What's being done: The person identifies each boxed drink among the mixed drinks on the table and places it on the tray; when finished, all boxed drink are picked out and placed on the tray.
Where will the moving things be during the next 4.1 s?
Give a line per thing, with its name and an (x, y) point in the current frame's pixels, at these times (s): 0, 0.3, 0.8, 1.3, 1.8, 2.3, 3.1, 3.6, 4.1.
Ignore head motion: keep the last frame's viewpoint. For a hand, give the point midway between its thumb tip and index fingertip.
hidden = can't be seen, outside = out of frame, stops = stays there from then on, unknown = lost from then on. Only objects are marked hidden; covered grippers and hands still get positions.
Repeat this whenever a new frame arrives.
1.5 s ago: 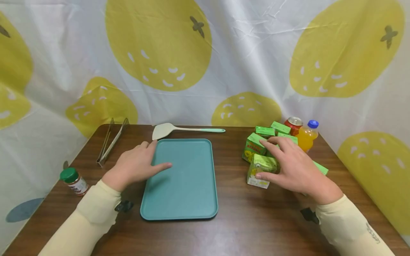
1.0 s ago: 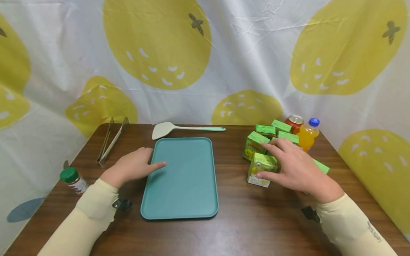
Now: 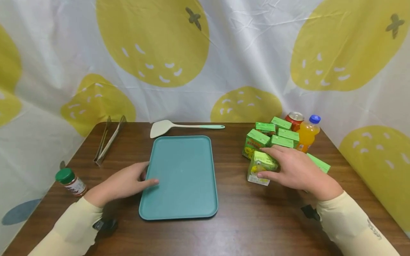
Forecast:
light green and white drink carton: (261, 169) (261, 169) (262, 169) (262, 169) (261, 168) (252, 166) (227, 154) (209, 148) (191, 145)
right hand: (258, 160) (259, 161) (259, 160) (259, 160) (258, 159) (250, 156) (227, 145) (208, 140) (192, 137)

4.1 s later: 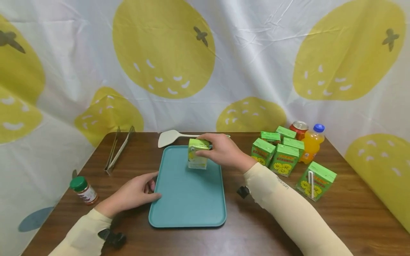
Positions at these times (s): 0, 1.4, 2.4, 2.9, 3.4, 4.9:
light green and white drink carton: (199, 154) (177, 148) (173, 148) stops
right hand: (199, 146) (179, 140) (174, 139) (175, 139) (183, 137) (235, 156)

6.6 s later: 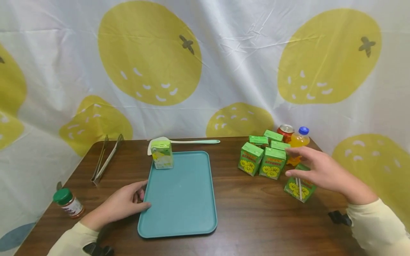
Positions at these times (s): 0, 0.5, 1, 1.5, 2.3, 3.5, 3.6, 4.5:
green drink carton with straw: (300, 185) (302, 184) (303, 185) (303, 184) (304, 184) (291, 181) (290, 182) (274, 182)
right hand: (284, 160) (288, 166) (291, 170) (295, 172) (297, 174) (287, 172) (286, 172) (272, 172)

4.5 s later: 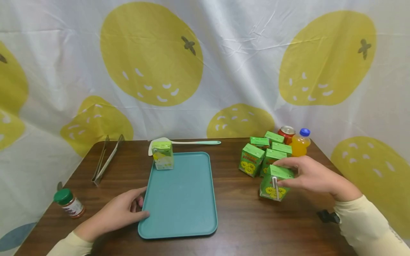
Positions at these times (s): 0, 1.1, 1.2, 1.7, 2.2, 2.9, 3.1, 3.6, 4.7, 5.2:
green drink carton with straw: (276, 183) (227, 174) (223, 173) (203, 169) (187, 168) (172, 169) (168, 168) (163, 167) stops
right hand: (273, 173) (225, 166) (221, 165) (201, 161) (186, 160) (172, 160) (169, 160) (164, 159) (162, 157) (168, 158)

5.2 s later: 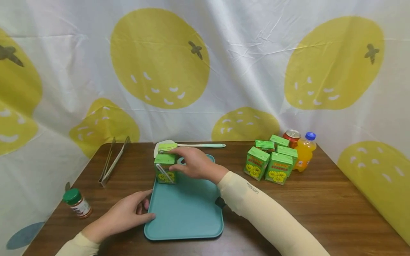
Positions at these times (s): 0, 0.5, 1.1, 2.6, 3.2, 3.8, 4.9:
right hand: (174, 160) (183, 159) (199, 161) (264, 153) (272, 155) (274, 158) (273, 161)

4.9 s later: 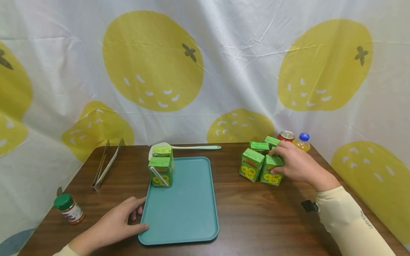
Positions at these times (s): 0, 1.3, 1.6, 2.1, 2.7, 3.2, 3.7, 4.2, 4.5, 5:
green drink carton with yellow flowers: (272, 171) (273, 171) (274, 171) (274, 172) (270, 177) (259, 180) (237, 181) (214, 182) (202, 182) (186, 188)
right hand: (268, 162) (269, 165) (268, 164) (268, 165) (265, 167) (255, 169) (235, 172) (212, 173) (200, 173) (184, 178)

